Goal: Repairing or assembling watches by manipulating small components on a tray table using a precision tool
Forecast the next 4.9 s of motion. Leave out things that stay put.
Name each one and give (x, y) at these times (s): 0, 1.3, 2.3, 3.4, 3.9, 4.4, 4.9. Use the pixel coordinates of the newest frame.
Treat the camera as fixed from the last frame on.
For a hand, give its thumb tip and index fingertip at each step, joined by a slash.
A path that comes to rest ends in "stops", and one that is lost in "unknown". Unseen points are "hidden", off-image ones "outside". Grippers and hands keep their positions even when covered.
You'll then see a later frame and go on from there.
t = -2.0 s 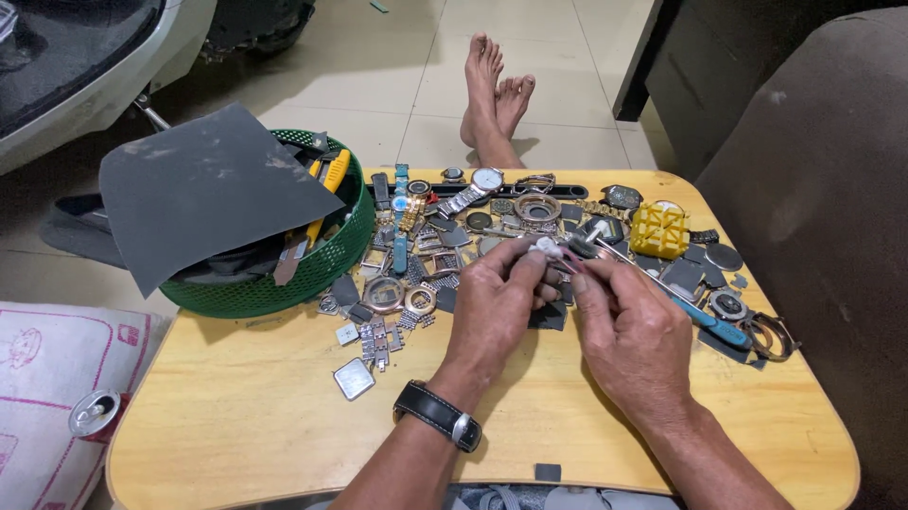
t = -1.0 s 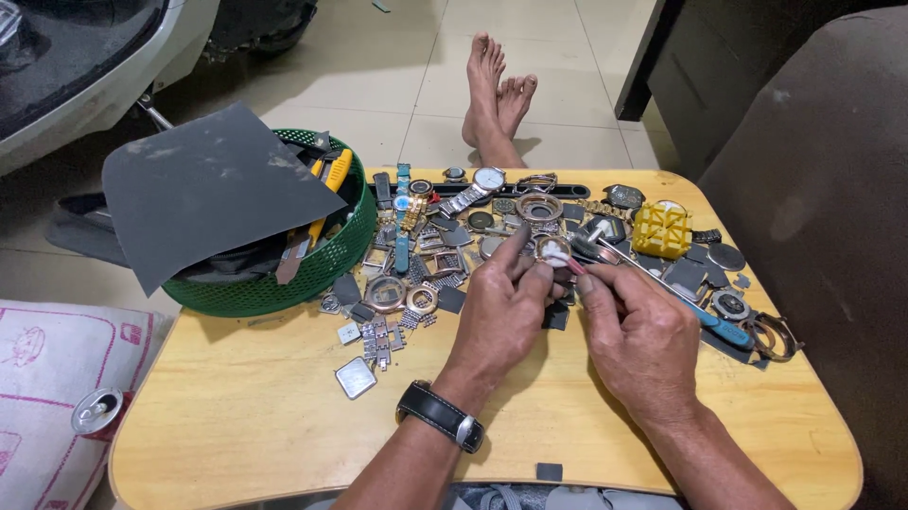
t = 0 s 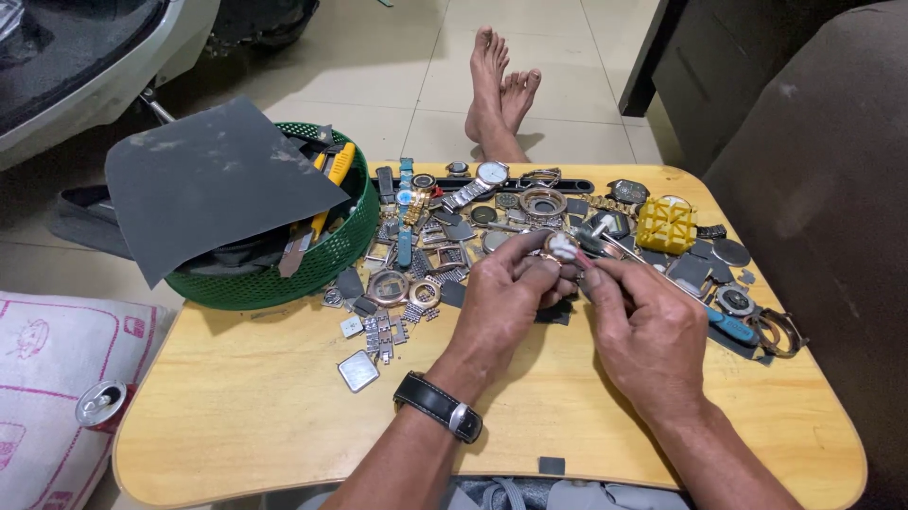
red metal tweezers: (586, 264) (576, 264) (577, 263) (586, 257) (578, 259) (606, 248) (587, 258)
white cotton wad: (562, 246) (555, 248) (554, 246) (562, 243) (556, 246) (586, 232) (563, 244)
left hand: (552, 263)/(554, 236) (545, 246)/(555, 234) (537, 244)/(541, 229) (542, 260)/(544, 227) (557, 272)/(556, 245) (552, 262)/(549, 236) (551, 266)/(553, 242)
right hand: (594, 273)/(590, 267) (590, 279)/(582, 266) (591, 276)/(586, 267) (596, 267)/(591, 262) (587, 268)/(582, 260) (610, 257)/(607, 251) (597, 266)/(587, 262)

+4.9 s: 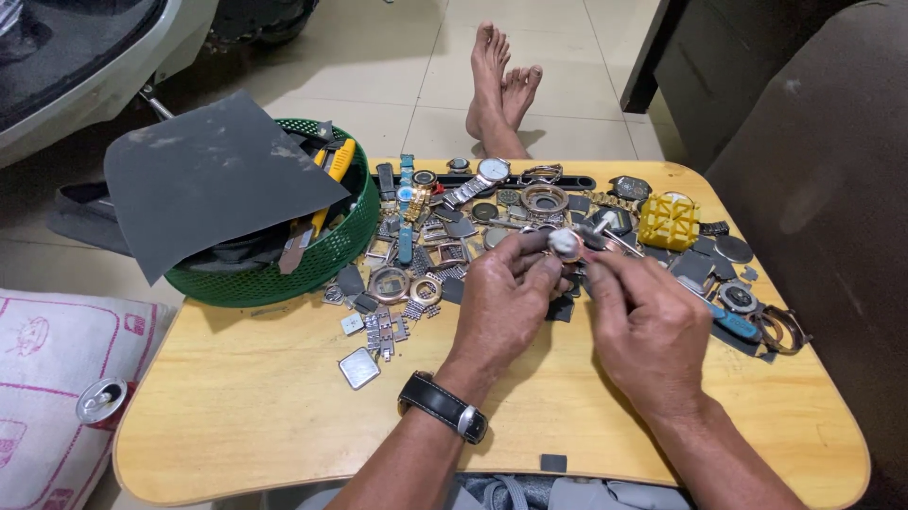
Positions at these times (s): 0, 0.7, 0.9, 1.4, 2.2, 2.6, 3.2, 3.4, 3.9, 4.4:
white cotton wad: (563, 242) (576, 235) (582, 231) (559, 246) (559, 246) (565, 242) (547, 250) (544, 250) (562, 237) (576, 235)
left hand: (552, 265)/(553, 240) (536, 251)/(544, 232) (534, 252)/(544, 232) (544, 262)/(550, 238) (543, 240)/(545, 234) (542, 258)/(549, 231) (550, 272)/(541, 230) (552, 275)/(536, 229) (568, 283)/(553, 236) (557, 275)/(546, 233)
right hand: (597, 265)/(588, 261) (605, 265)/(602, 256) (611, 258)/(606, 252) (591, 271)/(587, 264) (581, 279)/(576, 261) (604, 268)/(599, 260) (588, 274)/(578, 267) (584, 272)/(576, 265) (599, 263)/(592, 256) (618, 260)/(607, 255)

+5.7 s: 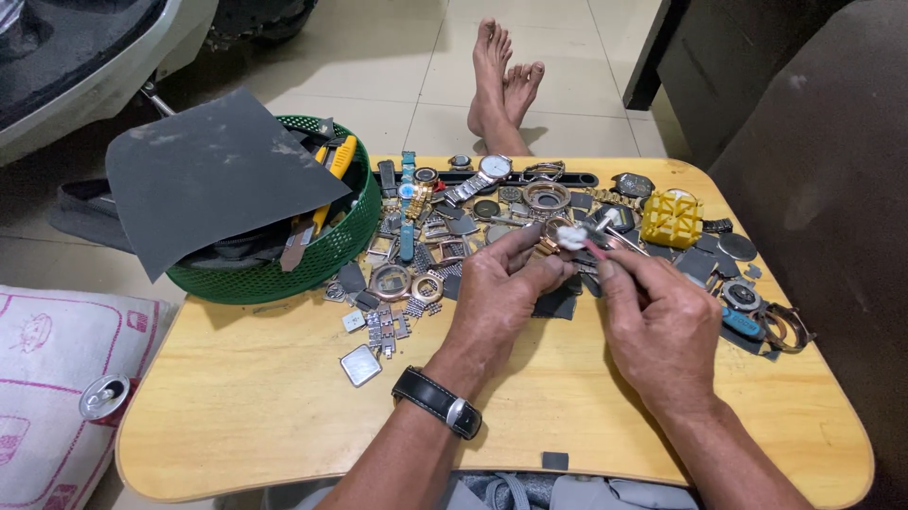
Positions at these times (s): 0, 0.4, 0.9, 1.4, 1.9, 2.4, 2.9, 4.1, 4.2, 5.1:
rose-gold watch case: (558, 235) (566, 241) (562, 240) (563, 240) (556, 236) (561, 238) (559, 236) (555, 236) (529, 224) (507, 172)
red metal tweezers: (596, 252) (600, 241) (603, 243) (594, 253) (599, 248) (595, 245) (579, 257) (606, 241) (608, 241) (621, 232)
white cotton wad: (572, 237) (578, 225) (580, 229) (568, 237) (576, 231) (573, 229) (552, 244) (585, 225) (587, 224) (601, 213)
left hand: (553, 267)/(544, 229) (566, 274)/(561, 234) (561, 272)/(555, 232) (559, 272)/(557, 235) (548, 255)/(547, 232) (550, 249)/(553, 235) (546, 259)/(550, 235) (538, 258)/(547, 236) (519, 240)/(522, 213) (494, 183)/(503, 179)
right hand: (606, 267)/(600, 258) (609, 256)/(603, 248) (618, 258)/(607, 249) (606, 267)/(600, 259) (609, 260)/(604, 252) (606, 257)/(601, 250) (588, 271)/(583, 264) (615, 253)/(610, 245) (616, 255)/(612, 246) (625, 249)/(625, 238)

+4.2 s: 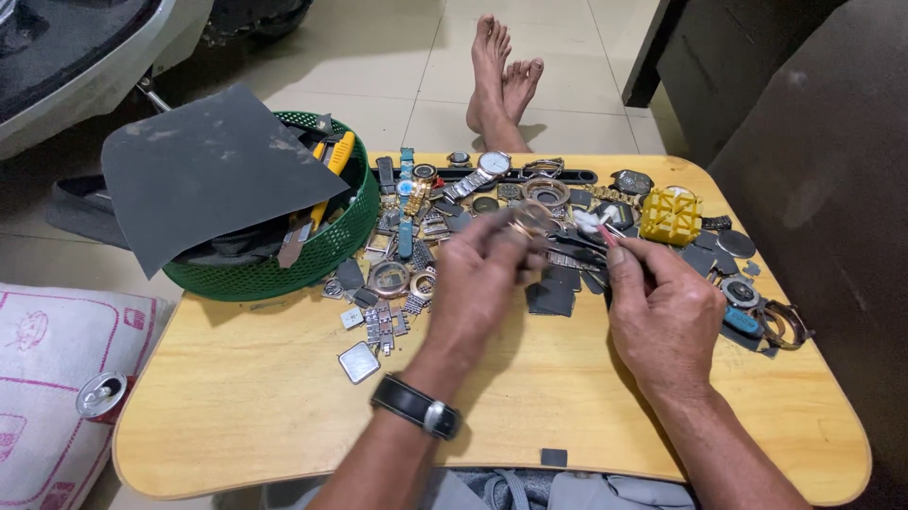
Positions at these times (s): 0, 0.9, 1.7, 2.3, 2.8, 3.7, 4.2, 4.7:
rose-gold watch case: (529, 221) (508, 170) (503, 191) stops
red metal tweezers: (609, 238) (621, 230) (621, 234) (621, 238) (636, 254) (635, 253) (633, 251) (675, 278)
left hand: (520, 238)/(522, 211) (495, 181)/(504, 177) (390, 192)/(359, 163) (449, 208)/(451, 194) (550, 297)/(531, 294) (504, 266)/(498, 243) (461, 268)/(453, 268) (502, 277)/(506, 270)
right hand: (617, 252)/(613, 243) (626, 246)/(626, 236) (392, 192)/(386, 179) (613, 241)/(615, 225) (668, 264)/(676, 254) (660, 260)/(666, 256) (658, 258)/(662, 255) (527, 272)/(522, 259)

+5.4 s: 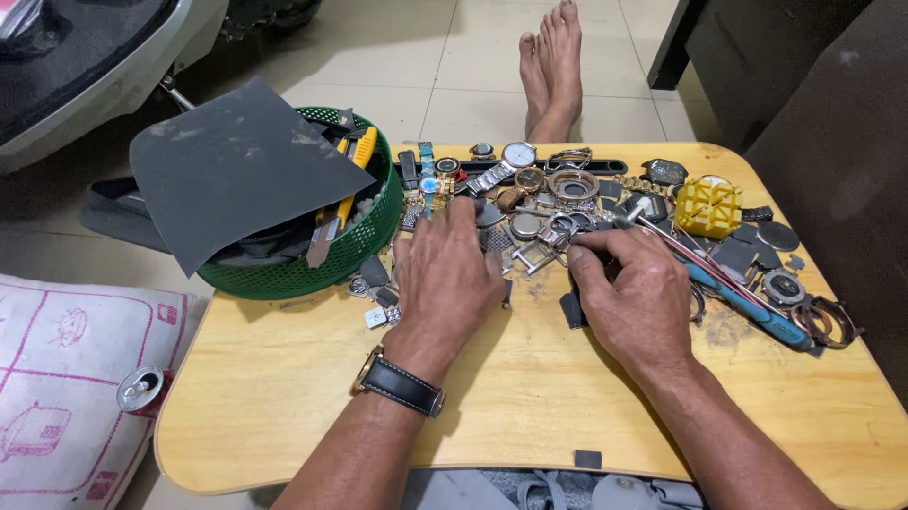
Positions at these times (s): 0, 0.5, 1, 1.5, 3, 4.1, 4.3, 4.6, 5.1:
small dark sandpaper piece: (572, 309) (572, 309) (572, 309) (572, 309) (572, 309) (572, 309) (572, 309) (572, 309) (587, 285)
left hand: (486, 255)/(474, 220) (453, 230)/(465, 206) (515, 239)/(518, 221) (451, 220)/(448, 202) (516, 250)/(513, 238) (474, 247)/(437, 213) (493, 255)/(453, 224) (427, 247)/(418, 215) (428, 238)/(415, 219)
right hand: (577, 257)/(575, 249) (566, 262)/(557, 254) (552, 274)/(533, 261) (521, 272)/(531, 248) (596, 300)/(593, 274) (580, 301)/(566, 281) (582, 299)/(568, 276) (595, 291)/(579, 266) (599, 287)/(589, 257)

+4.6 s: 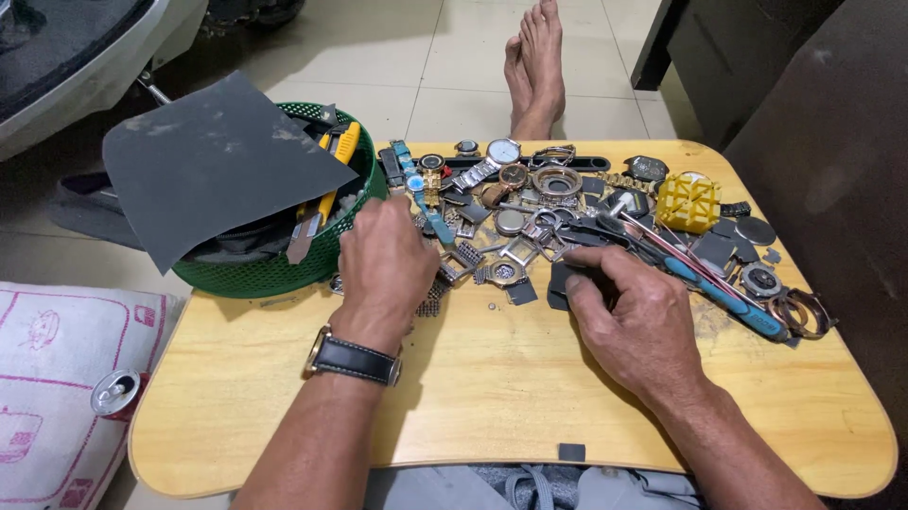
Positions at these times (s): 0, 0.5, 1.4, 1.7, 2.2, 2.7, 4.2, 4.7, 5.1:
small dark sandpaper piece: (562, 280) (569, 271) (555, 262) (562, 257) (548, 252) (552, 257) (548, 277) (553, 269) (553, 266)
small silver watch case: hidden (412, 207) (546, 271) (546, 260) stops
left hand: (415, 242)/(406, 210) (415, 233)/(403, 214) (551, 273)/(564, 235) (555, 280)/(544, 232) (547, 284)/(536, 233) (546, 284)/(542, 233) (531, 277)/(533, 235) stops
right hand: (580, 285)/(564, 261) (584, 282)/(575, 252) (566, 268)/(568, 256) (575, 253)/(582, 231) (555, 258)/(561, 243) (560, 262)/(562, 241) (547, 256)/(552, 249) (568, 247)/(568, 246) (560, 248)/(566, 246)

